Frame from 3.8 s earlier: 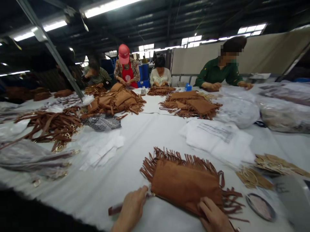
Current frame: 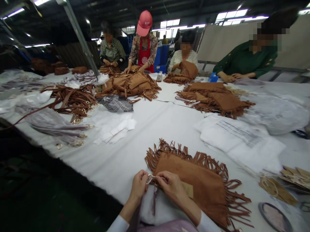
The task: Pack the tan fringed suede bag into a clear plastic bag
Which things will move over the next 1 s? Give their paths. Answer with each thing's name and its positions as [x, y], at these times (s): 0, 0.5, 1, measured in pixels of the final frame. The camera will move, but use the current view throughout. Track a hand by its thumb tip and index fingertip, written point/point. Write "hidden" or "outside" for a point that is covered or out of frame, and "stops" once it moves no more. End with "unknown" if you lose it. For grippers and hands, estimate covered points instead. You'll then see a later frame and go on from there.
kraft paper hang tag with white string: [186, 189] [182, 188] [179, 187]
right hand: [158, 175]/[156, 180] [153, 176]/[152, 180] [153, 176]/[150, 177]

